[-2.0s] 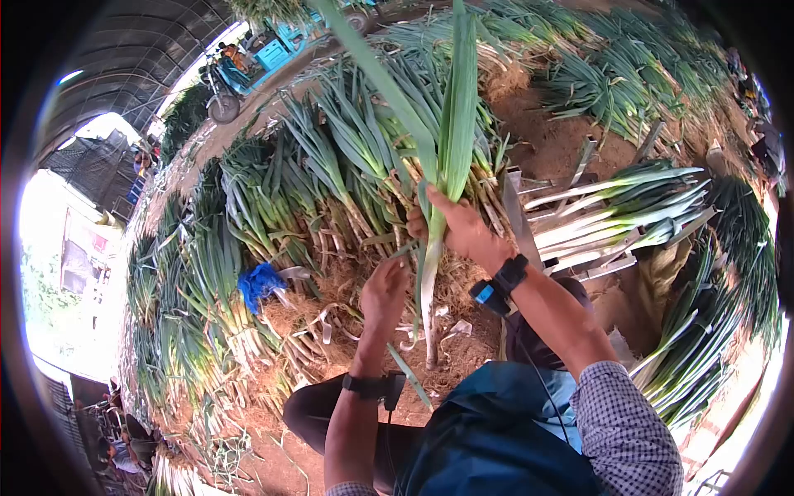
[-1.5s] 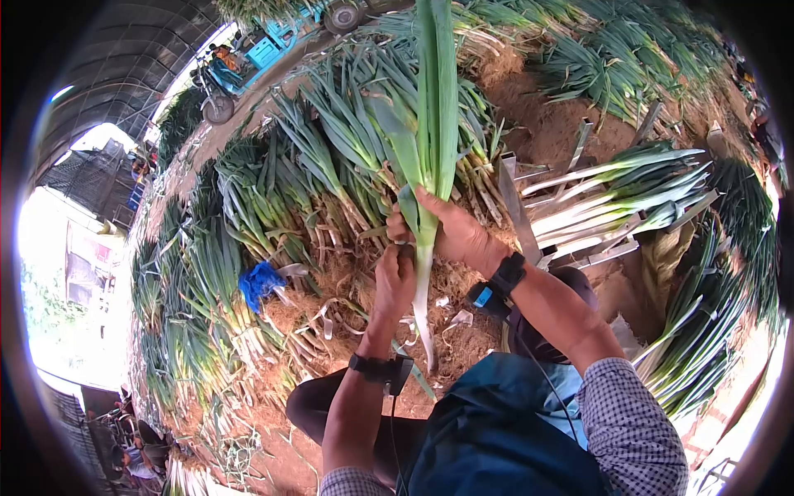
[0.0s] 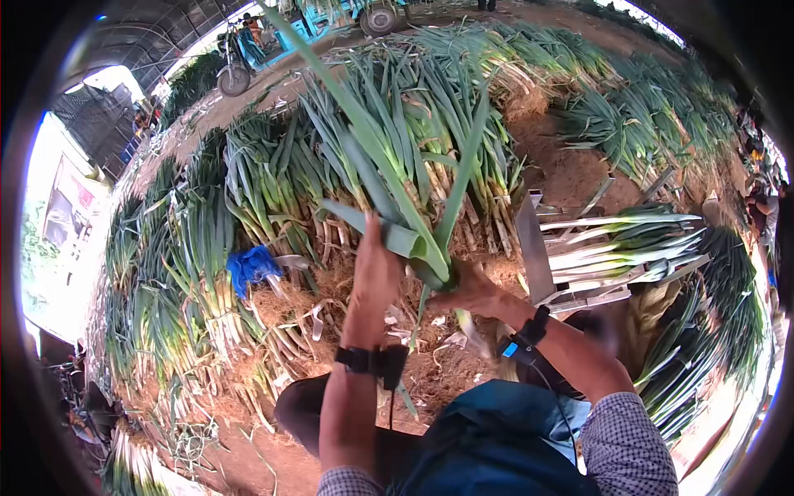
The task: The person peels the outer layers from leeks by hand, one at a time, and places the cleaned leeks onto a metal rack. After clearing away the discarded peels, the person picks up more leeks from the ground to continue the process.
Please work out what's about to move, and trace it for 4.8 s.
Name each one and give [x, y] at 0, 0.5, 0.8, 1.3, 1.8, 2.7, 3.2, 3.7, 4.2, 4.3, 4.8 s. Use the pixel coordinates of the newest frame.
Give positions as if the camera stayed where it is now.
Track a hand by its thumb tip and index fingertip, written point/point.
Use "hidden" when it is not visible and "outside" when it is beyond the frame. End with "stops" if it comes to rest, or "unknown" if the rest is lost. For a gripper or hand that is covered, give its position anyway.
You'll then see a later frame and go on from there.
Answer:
leek with long white stalk: [439, 270] [420, 255] [416, 256] [408, 245] [445, 205] [461, 197] [480, 184] [470, 191] [453, 207] [446, 215] [439, 218]
left hand: [380, 219]/[401, 219] [353, 181]/[337, 215] [401, 169]/[381, 166] [403, 292]/[399, 288] [365, 369]/[361, 377] [410, 333]/[432, 337] [416, 399]/[411, 392] [435, 303]/[408, 285] [406, 278]/[415, 291] [409, 267]/[410, 276] [402, 264]/[394, 267]
right hand: [433, 306]/[431, 273] [411, 278]/[424, 260] [406, 269]/[407, 264] [399, 232]/[389, 234] [444, 172]/[430, 182] [449, 183]/[445, 195] [468, 158]/[467, 172] [453, 172]/[454, 190] [436, 190]/[436, 204] [434, 196]/[433, 211] [423, 199]/[425, 215]

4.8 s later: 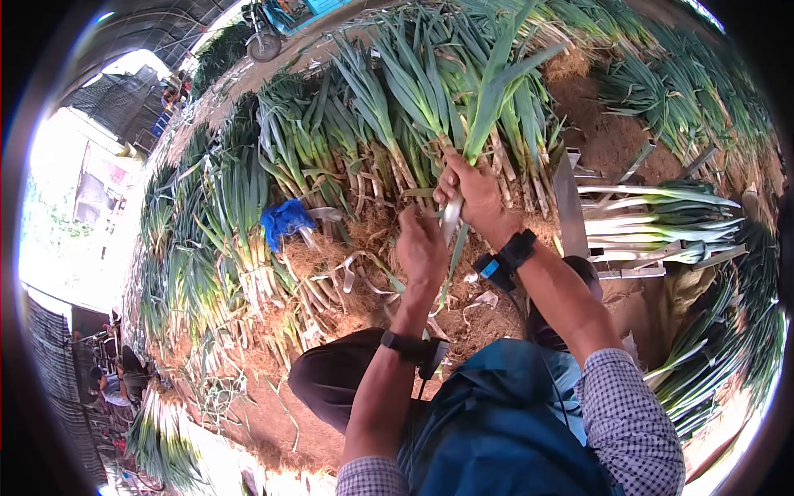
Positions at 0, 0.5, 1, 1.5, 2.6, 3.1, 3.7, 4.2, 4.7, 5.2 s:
leek with long white stalk: [468, 167] [492, 163] [501, 152] [462, 151] [466, 147] [478, 152] [474, 155] [466, 160] [444, 164] [456, 168]
blue cloth: [285, 222] [285, 222] [285, 222] [287, 214] [466, 231] [379, 242] [438, 291] [291, 223] [293, 229] [293, 229]
left hand: [429, 213]/[421, 216] [447, 271]/[446, 253] [255, 236]/[258, 236] [275, 211]/[272, 218] [446, 234]/[439, 220] [379, 248]/[378, 222] [443, 299]/[443, 286] [292, 226]/[280, 231] [416, 239]/[417, 227] [427, 241]/[427, 235]
right hand: [450, 147]/[453, 162] [483, 136]/[466, 141] [496, 129]/[492, 136] [456, 145]/[455, 148] [457, 127]/[452, 142] [466, 123]/[465, 135] [461, 127]/[463, 140] [459, 137]/[454, 133] [439, 144]/[436, 151] [445, 138]/[438, 147]

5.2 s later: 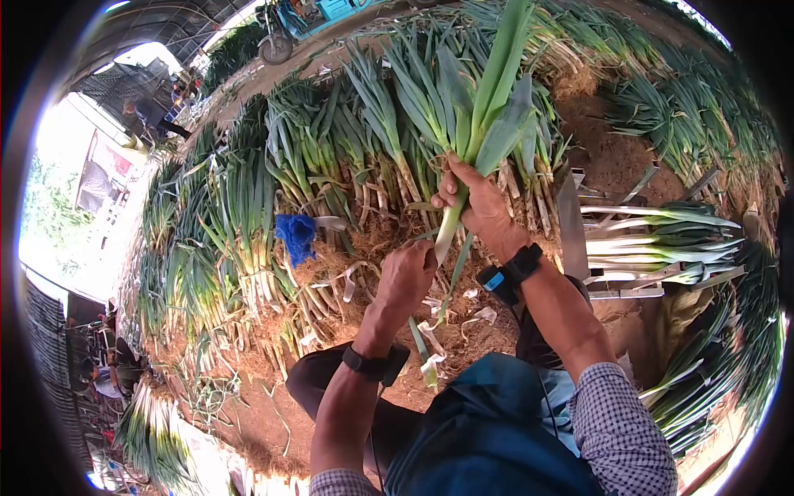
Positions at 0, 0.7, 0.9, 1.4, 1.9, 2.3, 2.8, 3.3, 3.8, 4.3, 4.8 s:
leek with long white stalk: [464, 186] [502, 174] [489, 174] [474, 184] [502, 166] [531, 147] [460, 187] [585, 197] hidden hidden hidden
left hand: [431, 256]/[431, 250] [389, 306]/[391, 308] [423, 283]/[408, 256] [442, 267]/[431, 260] [458, 349]/[450, 345] [429, 403]/[425, 389] [423, 285]/[424, 278] [521, 360]/[513, 343] [685, 444]/[706, 407] [511, 238]/[505, 232] [459, 285]/[438, 282]
right hand: [454, 156]/[447, 165] [502, 138]/[494, 149] [487, 142]/[482, 153] [467, 155]/[465, 166] [498, 135]/[495, 143] [528, 111]/[521, 122] [451, 162]/[442, 170] [594, 183]/[577, 179] unknown

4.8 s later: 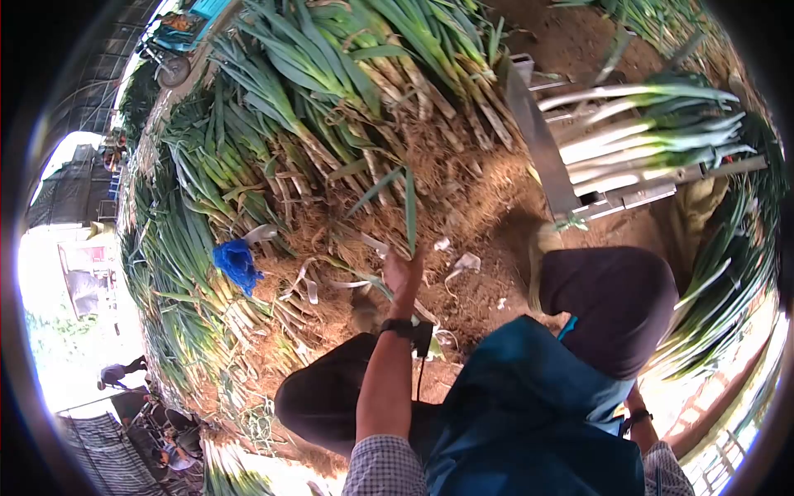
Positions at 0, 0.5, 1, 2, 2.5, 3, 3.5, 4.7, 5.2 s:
loose green leek leaves: [409, 208] [401, 288] [389, 261] [173, 171] hidden hidden hidden hidden hidden
pale leek peel scraps: [423, 327] [423, 327] [423, 327] [423, 327] [423, 327] [390, 287] [427, 320] hidden hidden
left hand: [420, 248]/[396, 250] [392, 311]/[387, 311] [387, 279]/[379, 279] [211, 224]/[212, 214] [425, 319]/[396, 306] [372, 288]/[361, 279] [428, 323]/[427, 323] [316, 240]/[305, 217] [312, 268]/[300, 238]

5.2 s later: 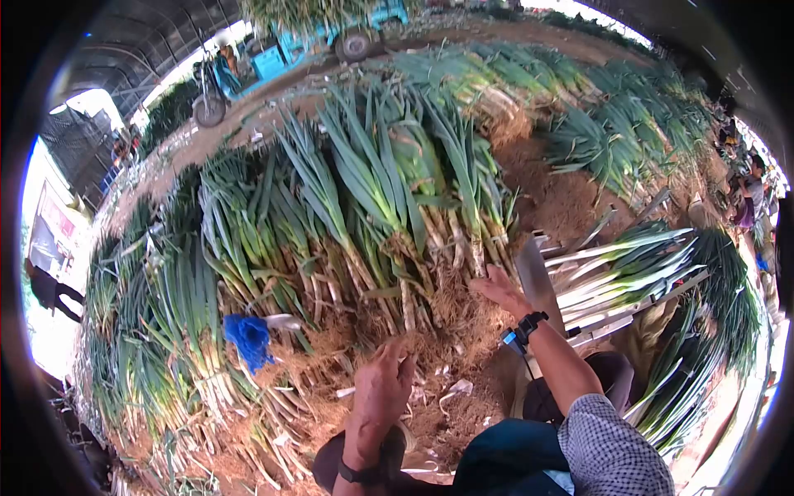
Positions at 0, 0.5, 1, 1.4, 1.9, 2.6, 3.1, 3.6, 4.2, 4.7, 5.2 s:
leek with fanned green leaves: [474, 227] [486, 236] [392, 318] [393, 348] [382, 328] [402, 329] [405, 309] [411, 286] [419, 269] [434, 250] [473, 278]
left hand: [412, 360]/[406, 336] [426, 358]/[429, 344] [407, 360]/[419, 365] [412, 398]/[436, 399] [398, 367]/[422, 368] [430, 416]/[434, 409] [401, 347]/[407, 344] [389, 356]/[411, 359] [413, 360]/[422, 372] [429, 364]/[448, 375] [442, 387]/[466, 403]
right hand: [472, 282]/[482, 279] [477, 332]/[476, 298] [455, 415]/[453, 407] [438, 358]/[424, 334] [412, 331]/[412, 321] [411, 294]/[398, 295] [414, 299]/[406, 284] [422, 281]/[408, 268] [428, 283]/[424, 281] [434, 351]/[431, 344] [465, 267]/[450, 263]

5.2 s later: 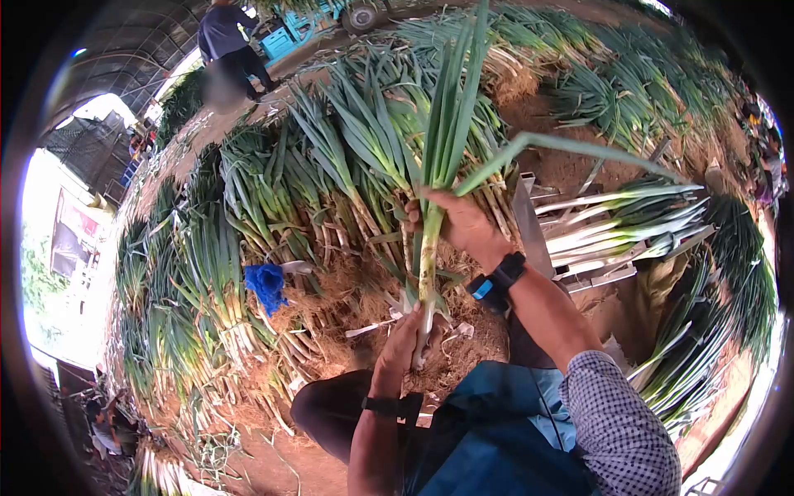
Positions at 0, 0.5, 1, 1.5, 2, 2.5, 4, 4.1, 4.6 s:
leek with fanned green leaves: [435, 201] [428, 223] [422, 227] [427, 219] [429, 205] [413, 230] [416, 228] [417, 229] [443, 227]
left hand: [415, 304]/[441, 324] [423, 272]/[403, 263] [414, 272]/[422, 251] [410, 264]/[404, 266] [376, 300]/[373, 299] [408, 308]/[405, 312] [396, 250]/[411, 252] [397, 248]/[416, 249] [421, 263]/[427, 261]
right hand: [423, 189]/[415, 189] [416, 211]/[417, 211] [409, 216]/[407, 216] [419, 196]/[414, 197] [428, 187]/[416, 184] [481, 159]/[477, 163] [411, 216]/[407, 211] [413, 215]/[406, 211] [424, 223]/[426, 215]

